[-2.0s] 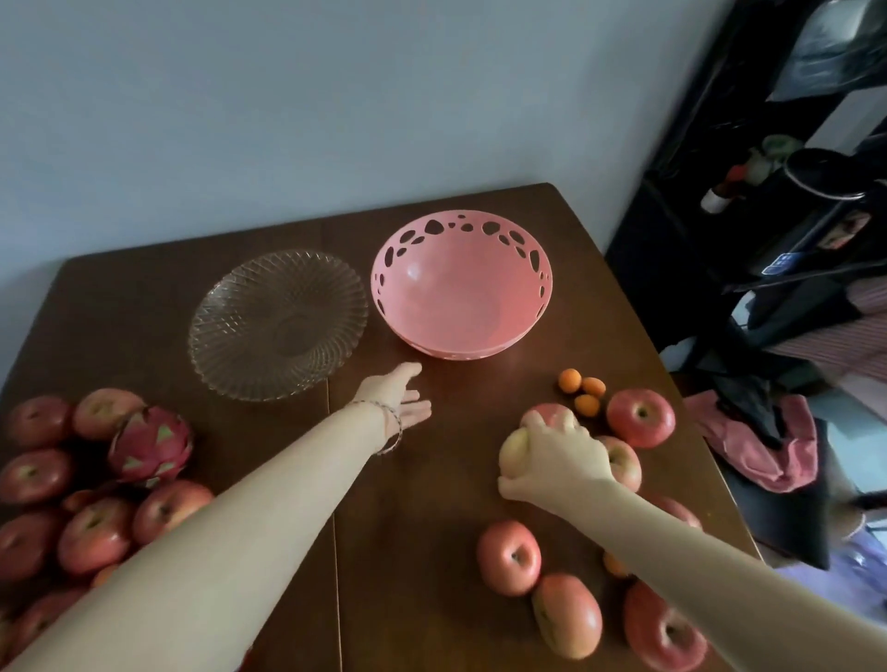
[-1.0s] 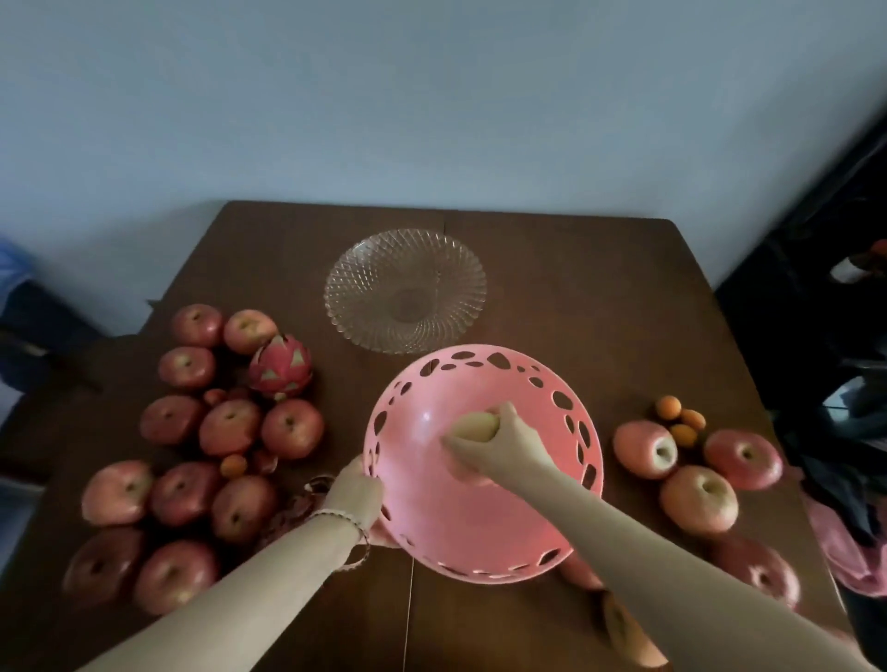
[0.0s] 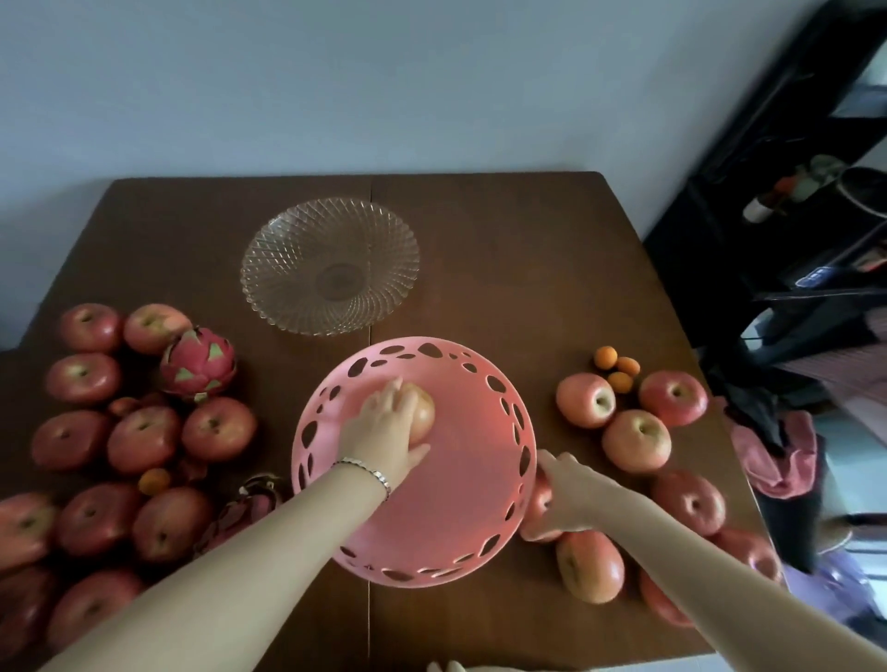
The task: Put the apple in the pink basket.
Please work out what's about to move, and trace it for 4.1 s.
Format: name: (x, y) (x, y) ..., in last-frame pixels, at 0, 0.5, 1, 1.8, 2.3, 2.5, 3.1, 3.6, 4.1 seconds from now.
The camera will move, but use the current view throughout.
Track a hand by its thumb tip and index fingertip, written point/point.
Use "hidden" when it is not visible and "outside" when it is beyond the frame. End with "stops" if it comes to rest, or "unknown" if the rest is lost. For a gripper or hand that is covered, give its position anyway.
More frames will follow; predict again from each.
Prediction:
yellow-green apple: (409, 414) (386, 430) (388, 421) stops
small red apple: (541, 507) (534, 393) (439, 415) (450, 424) stops
pinkish-red apple: (585, 400) (585, 400) (585, 400) (567, 380) (554, 365) (441, 445) (389, 486) stops
yellow-red apple: (590, 565) (590, 565) (590, 565) (590, 565) (590, 565) (590, 565) (584, 556) (580, 549) (451, 486)
left hand: (428, 439)/(410, 383) (397, 462)/(399, 396) (401, 450)/(403, 384) (393, 439)/(443, 396) (371, 433)/(379, 395) (362, 431)/(374, 406) (402, 500)/(380, 453) stops
right hand: (525, 537)/(528, 465) (507, 420)/(527, 356) (435, 441)/(425, 386) (545, 366)/(547, 327) (526, 384)/(549, 330) (418, 488)/(432, 411) (435, 496)/(422, 455) (581, 582)/(549, 509) (440, 519)/(434, 449)

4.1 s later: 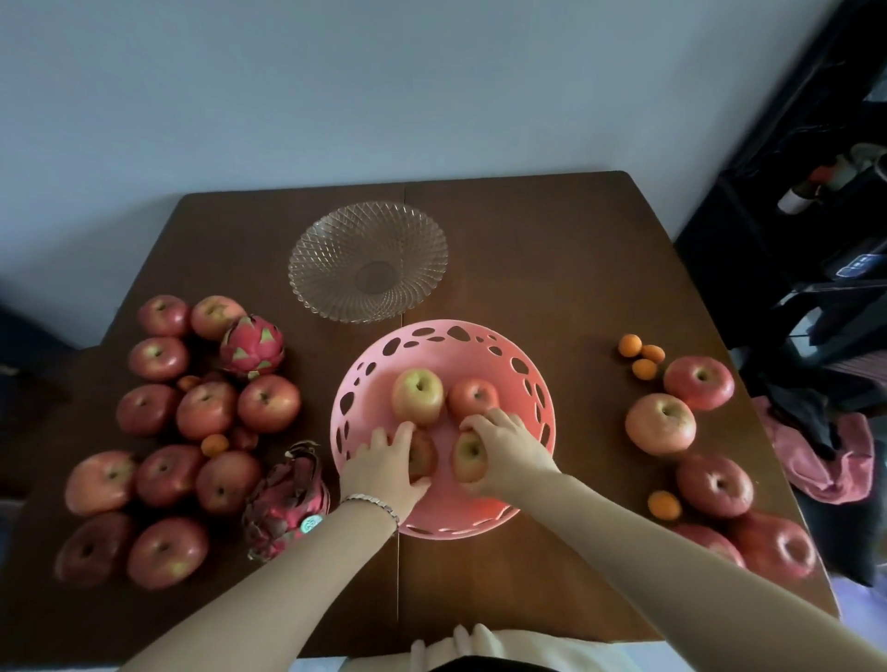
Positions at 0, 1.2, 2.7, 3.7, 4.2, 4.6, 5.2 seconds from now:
small orange: (664, 506) (544, 408) (447, 438) stops
pale red-yellow apple: (660, 424) (660, 424) (654, 422) (399, 413) (380, 413) (375, 416) (372, 418)
red apple: (714, 485) (714, 485) (714, 485) (714, 485) (651, 450) (587, 416) (387, 477)
left hand: (429, 473)/(413, 422) (446, 471)/(457, 432) (436, 473)/(409, 416) (403, 439)/(387, 379) (374, 509)/(366, 430) (394, 441)/(382, 378) (398, 489)/(395, 446)
right hand: (463, 484)/(458, 422) (533, 415)/(526, 391) (641, 453)/(632, 387) (418, 443)/(405, 388) (676, 496)/(674, 448) (555, 442)/(583, 377) (371, 522)/(394, 441)

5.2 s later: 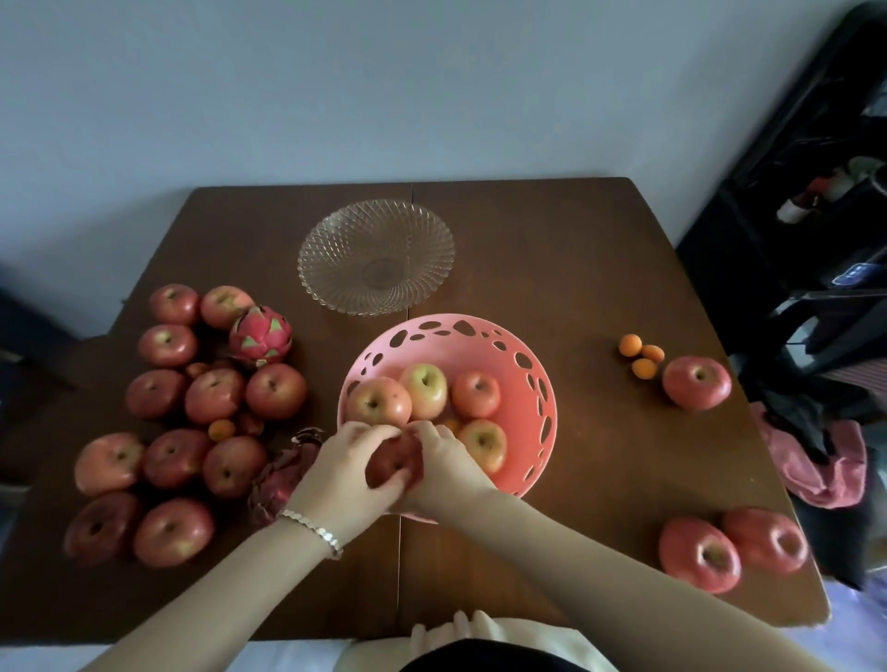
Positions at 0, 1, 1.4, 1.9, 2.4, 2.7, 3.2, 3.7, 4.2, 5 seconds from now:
pale red-yellow apple: (378, 405) (378, 405) (380, 411) (386, 390) stops
red apple: (395, 460) (461, 479) (453, 485) hidden hidden hidden (460, 490) (459, 476) (456, 476) (444, 494)
large red apple: (699, 554) (696, 559) (521, 427) (382, 447) stops
oblong red apple: (765, 539) (765, 539) (765, 539) (765, 539) (765, 539) (765, 539) (765, 539) (727, 505) (510, 455) (514, 465)
left hand: (404, 474)/(401, 433) (474, 501)/(463, 447) (379, 448)/(379, 393) (365, 416)/(400, 371) (362, 417)/(401, 361) (377, 405)/(398, 355) (477, 458)/(474, 420) (492, 489)/(476, 458) (485, 483)/(466, 455) (516, 465)/(510, 435)
right hand: (377, 505)/(400, 429) (714, 599)/(652, 510) (490, 459)/(515, 390) (376, 479)/(383, 404) (361, 477)/(373, 408) (359, 470)/(405, 423) (611, 462)/(602, 434) (691, 529)/(699, 481) (495, 490)/(490, 419) (648, 378)/(654, 343)

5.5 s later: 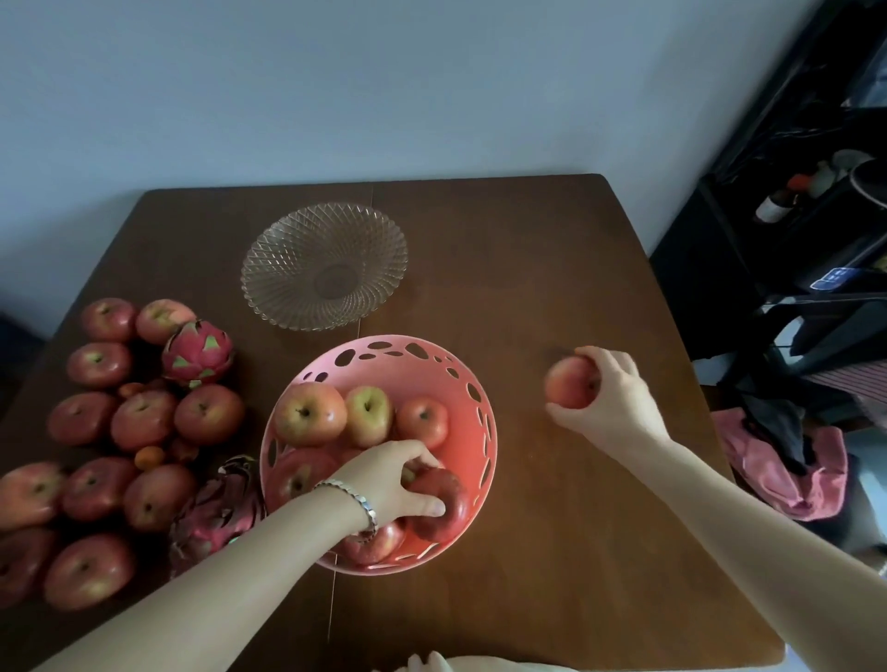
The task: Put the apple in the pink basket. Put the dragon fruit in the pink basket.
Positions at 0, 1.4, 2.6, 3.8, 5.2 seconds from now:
round red apple: (572, 382) (452, 442) stops
red apple: (209, 414) (209, 414) (429, 341) (423, 371) (431, 367)
red apple: (159, 497) (158, 495) (242, 375) (375, 366) hidden
large dark dragon fruit with sticker: (216, 520) (216, 520) (216, 520) (216, 520) (288, 394)
left hand: (445, 505)/(445, 469) (142, 486)/(168, 438) (236, 411)/(235, 328) (381, 385)/(386, 330) (326, 459)/(271, 316)
right hand: (549, 406)/(574, 346) (207, 412)/(214, 370) (379, 363)/(433, 308) (391, 389)/(430, 329) (250, 413)/(283, 359)

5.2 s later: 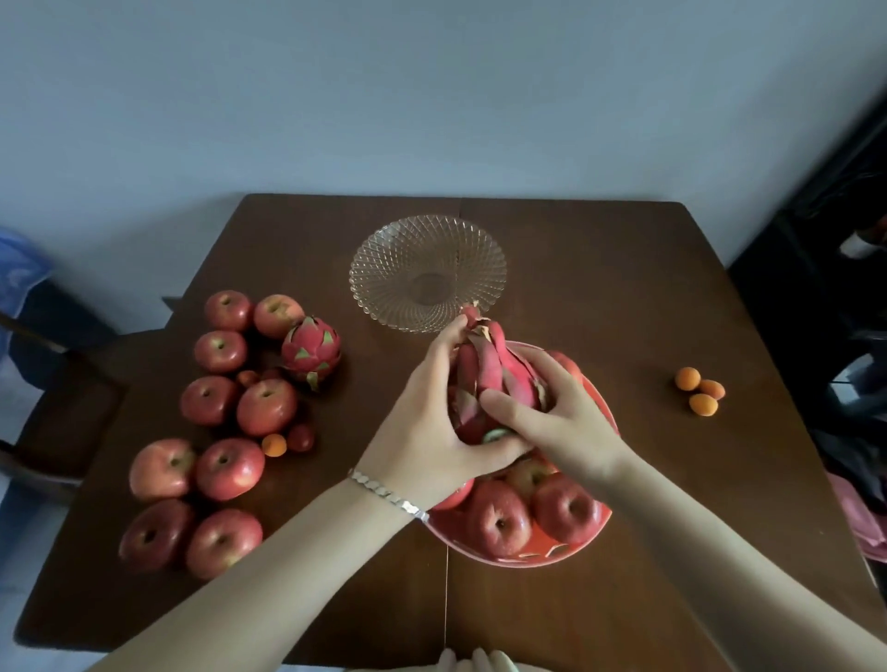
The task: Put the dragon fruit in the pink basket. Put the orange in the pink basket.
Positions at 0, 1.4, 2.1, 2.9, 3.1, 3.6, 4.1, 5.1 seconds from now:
large dark dragon fruit with sticker: (491, 384) (511, 432) stops
small orange: (687, 378) (687, 378) (622, 381) (525, 384) (528, 389) (518, 383) stops
small orange: (711, 389) hidden hidden hidden hidden (565, 463) stops
small orange: (703, 405) hidden (731, 390) (557, 403) (557, 409) stops
small orange: (274, 445) (274, 445) (274, 445) (274, 445) (274, 445) (274, 445) (274, 445) (357, 431)
left hand: (529, 446)/(472, 311) (686, 351)/(693, 345) (708, 375)/(694, 371) (530, 388)/(535, 366) (530, 386)/(540, 369) (513, 437)/(533, 401) (372, 437)/(376, 412) (267, 499)/(284, 463)
right hand: (470, 397)/(484, 351) (690, 397)/(702, 386) (721, 391)/(713, 376) (543, 406)/(547, 384) (549, 404)/(552, 381) (551, 479)/(554, 445) (450, 426)/(433, 419) (299, 440)/(302, 408)

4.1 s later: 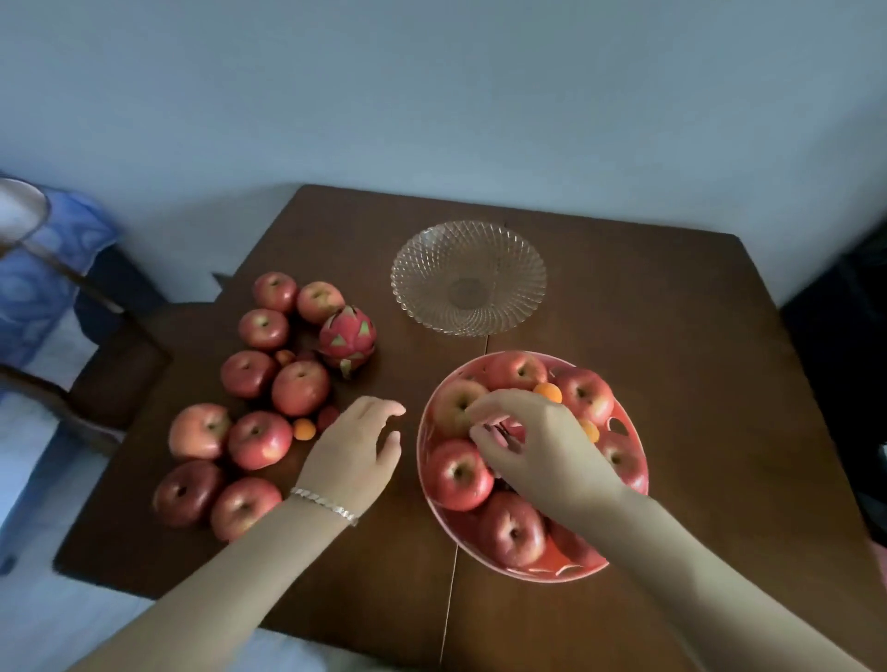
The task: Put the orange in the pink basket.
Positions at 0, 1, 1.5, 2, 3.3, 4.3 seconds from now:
small orange: (304, 430) (383, 424) (438, 419) (475, 431) hidden hidden
small dark red fruit: (327, 418) (337, 412) (523, 381) (523, 388) stops
left hand: (396, 427)/(403, 405) (288, 474)/(308, 442) (446, 434)/(454, 402) (481, 441)/(476, 417) (308, 366)/(319, 349) (279, 365)/(290, 351)
right hand: (475, 427)/(459, 418) (325, 421)/(332, 391) (501, 387)/(500, 366) (507, 390)/(506, 353) (342, 383)/(344, 372) (302, 314)/(320, 296)

